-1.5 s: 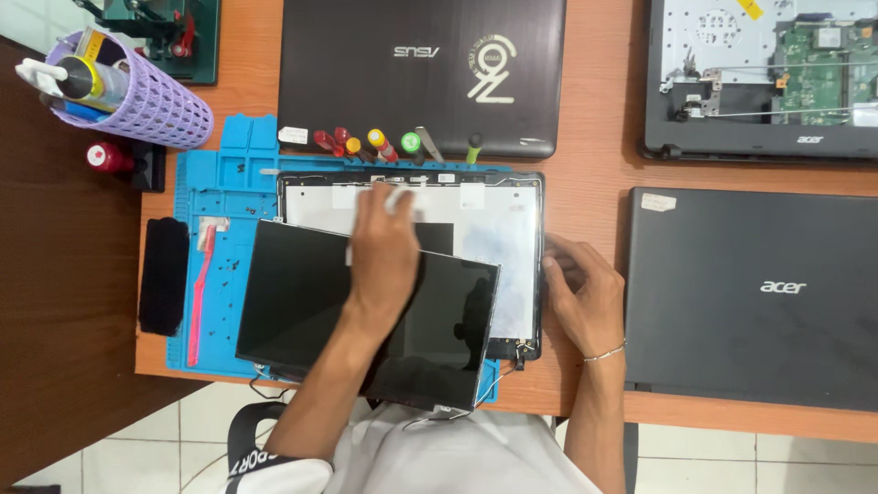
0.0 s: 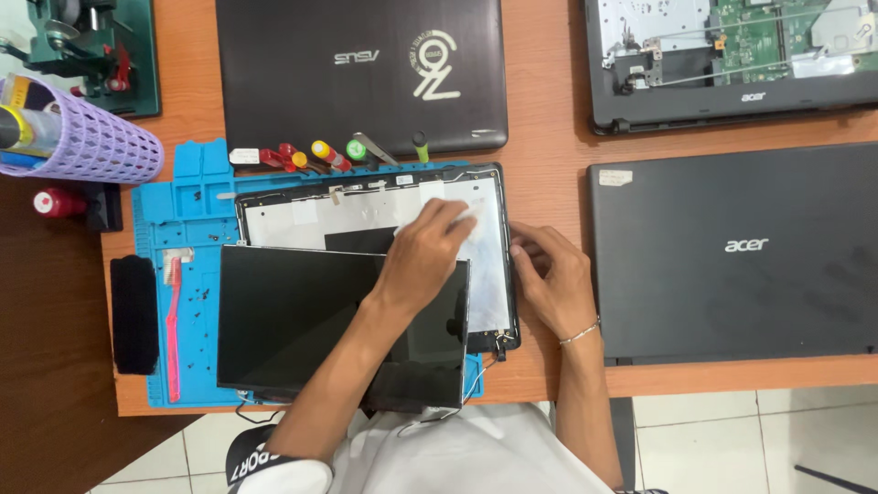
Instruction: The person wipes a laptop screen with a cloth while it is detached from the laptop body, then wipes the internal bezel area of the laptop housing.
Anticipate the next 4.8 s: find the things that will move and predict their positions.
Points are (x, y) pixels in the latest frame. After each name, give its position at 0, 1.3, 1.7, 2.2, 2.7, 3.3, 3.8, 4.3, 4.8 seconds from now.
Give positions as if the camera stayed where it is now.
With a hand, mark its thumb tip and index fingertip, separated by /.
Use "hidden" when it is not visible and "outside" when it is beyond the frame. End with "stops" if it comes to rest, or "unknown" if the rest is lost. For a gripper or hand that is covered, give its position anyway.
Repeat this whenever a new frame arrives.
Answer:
white wiping cloth: (460, 218) (470, 240) (412, 234) (421, 236) (406, 233) (321, 251) (304, 234) (298, 253) (244, 244)
left hand: (454, 236)/(469, 219) (474, 265)/(484, 247) (401, 251)/(423, 236) (412, 249)/(429, 241) (404, 241)/(415, 229) (373, 251)/(372, 227) (306, 252)/(312, 229) (346, 252)/(347, 223) (252, 256)/(246, 239)
right hand: (515, 248)/(511, 220) (511, 256)/(509, 229) (512, 257)/(510, 228) (512, 254)/(509, 227) (511, 254)/(509, 227) (451, 259)/(445, 227) (415, 254)/(406, 225) (410, 258)/(397, 224) (412, 257)/(396, 224)

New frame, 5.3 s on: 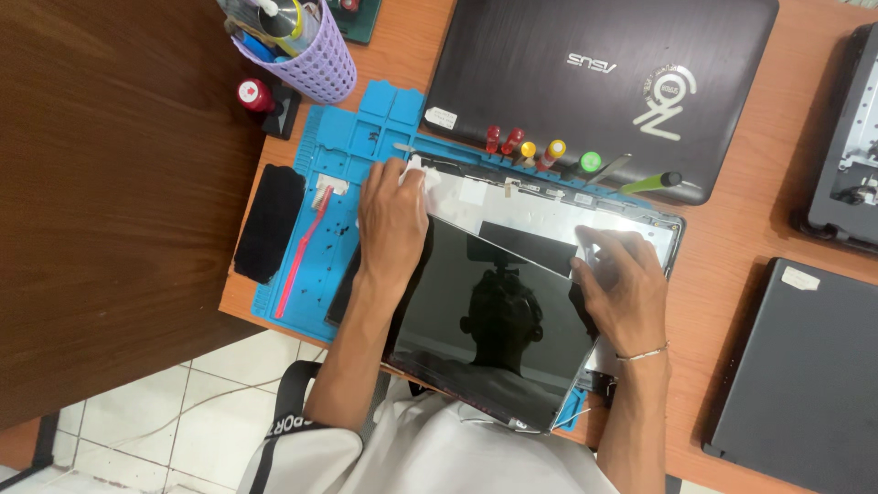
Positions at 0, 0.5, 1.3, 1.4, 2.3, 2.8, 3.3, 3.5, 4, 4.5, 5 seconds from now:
white wiping cloth: (424, 177) (406, 225) (439, 218) (443, 216) (500, 190) (530, 193) (564, 226) (564, 225) (595, 244) (594, 256) (580, 290)
left hand: (415, 188)/(419, 178) (470, 220)/(471, 211) (513, 215)/(514, 206) (518, 222)/(516, 215) (493, 204)/(508, 196) (530, 209)/(537, 198) (593, 255)/(623, 242) (601, 255)/(628, 237) (627, 281)/(652, 276) (625, 305)/(643, 300) (614, 344)/(632, 343)
right hand: (576, 264)/(583, 228) (583, 265)/(592, 228) (594, 274)/(606, 245) (593, 274)/(605, 246) (604, 278)/(615, 251) (638, 296)/(653, 267) (665, 314)/(684, 289) (664, 315)/(683, 289) (670, 315)/(684, 289) (673, 319)/(683, 293) (664, 320)/(680, 296)

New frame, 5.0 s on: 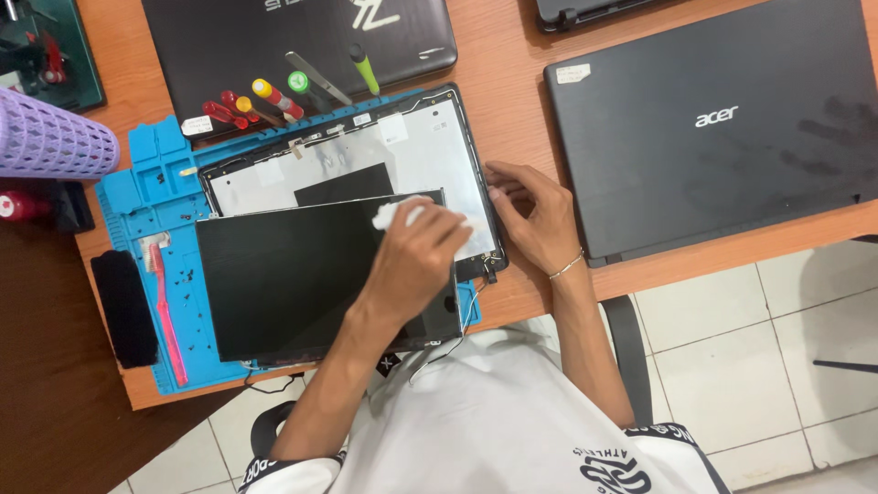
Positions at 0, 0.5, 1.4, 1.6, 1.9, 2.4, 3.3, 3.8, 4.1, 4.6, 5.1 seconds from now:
white wiping cloth: (395, 214) (420, 223) (391, 226) (402, 217) (393, 236) (388, 239) (387, 263) (380, 267) (410, 260) (206, 309) (217, 312)
left hand: (456, 242)/(469, 232) (465, 259)/(480, 247) (447, 247)/(461, 238) (458, 251)/(469, 241) (447, 266)/(460, 261) (440, 263)/(457, 255) (446, 281)/(460, 269) (448, 284)/(456, 270) (469, 288)/(478, 274) (208, 315)/(215, 300) (219, 316)/(226, 302)
right hand: (494, 193)/(492, 163) (493, 195)/(491, 164) (491, 192)/(488, 164) (489, 194)/(486, 163) (490, 195)/(487, 164) (489, 194)/(486, 165) (489, 192)/(488, 165) (489, 192)/(486, 164) (490, 190)/(489, 160) (465, 255)/(472, 209) (450, 269)/(470, 203)

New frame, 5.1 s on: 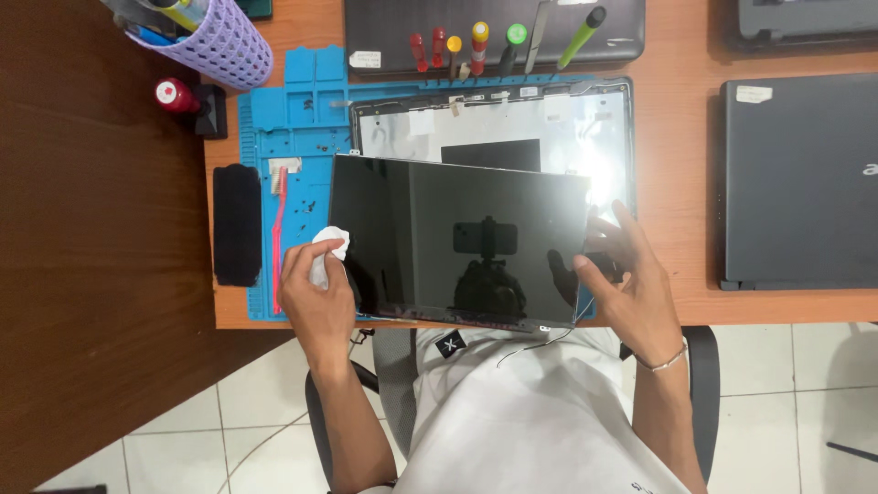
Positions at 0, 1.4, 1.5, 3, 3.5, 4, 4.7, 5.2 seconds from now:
black LCD screen panel: (457, 243) (450, 235) (463, 233) (524, 176) (524, 176) (525, 176) (515, 182) (512, 184)
white wiping cloth: (328, 251) (323, 268) (333, 261) (360, 248) (407, 240) (407, 259) (432, 262) (477, 251)
left hand: (328, 255)/(338, 243) (322, 264)/(330, 249) (330, 258)/(336, 243) (351, 245)/(357, 232) (394, 257)/(404, 242) (404, 272)/(421, 254) (436, 274)/(448, 256) (532, 264)/(543, 244)
right hand: (577, 261)/(613, 200) (593, 231)/(594, 194) (592, 228)/(602, 186) (661, 146)/(656, 113) (659, 147)/(652, 117) (657, 149)/(650, 116) (650, 152)/(664, 117) (647, 156)/(662, 126)

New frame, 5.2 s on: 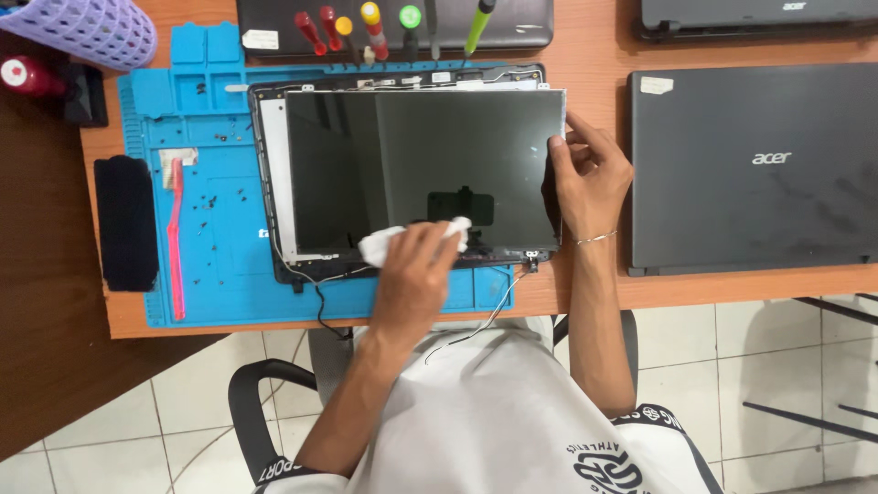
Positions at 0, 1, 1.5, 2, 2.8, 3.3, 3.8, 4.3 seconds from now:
white wiping cloth: (391, 244) (441, 233) (457, 221) (471, 222) (483, 189) (461, 175) (462, 188) (479, 193)
left hand: (449, 254)/(457, 233) (483, 256)/(505, 232) (516, 263)/(521, 239) (517, 260)/(536, 241) (532, 218)/(551, 195) (514, 193)/(528, 170) (502, 208)/(520, 186) (530, 237)/(552, 210)
right hand: (556, 141)/(568, 110) (563, 154)/(569, 126) (564, 154)/(568, 126) (561, 155)/(565, 127) (584, 145)/(563, 134) (605, 140)/(562, 135) stops

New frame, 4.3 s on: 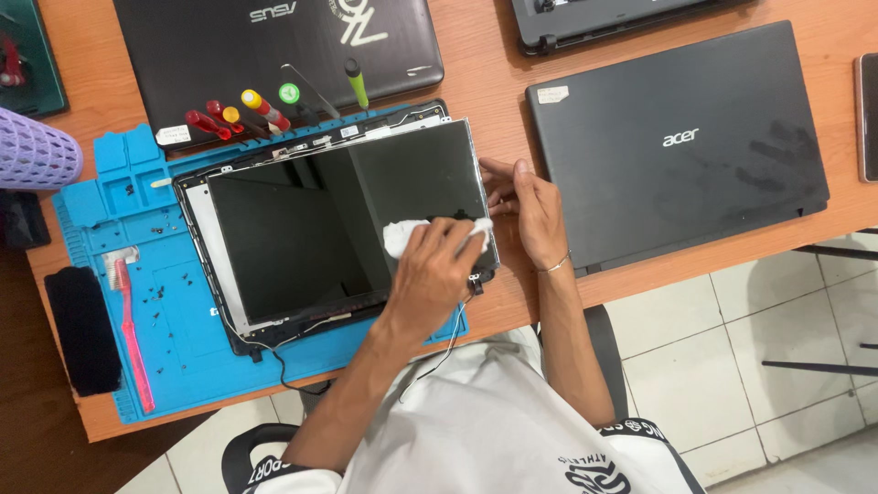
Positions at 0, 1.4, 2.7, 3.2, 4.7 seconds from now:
white wiping cloth: (410, 236) (416, 198) (417, 195) (435, 244) (324, 277)
left hand: (469, 267)/(482, 238) (467, 228)/(485, 205) (470, 218)/(482, 188) (445, 264)/(460, 242) (331, 287)/(332, 276)
right hand: (522, 162)/(483, 163) (546, 166)/(504, 152) (551, 166)/(509, 151) (542, 170)/(507, 153) (497, 197)/(502, 159)

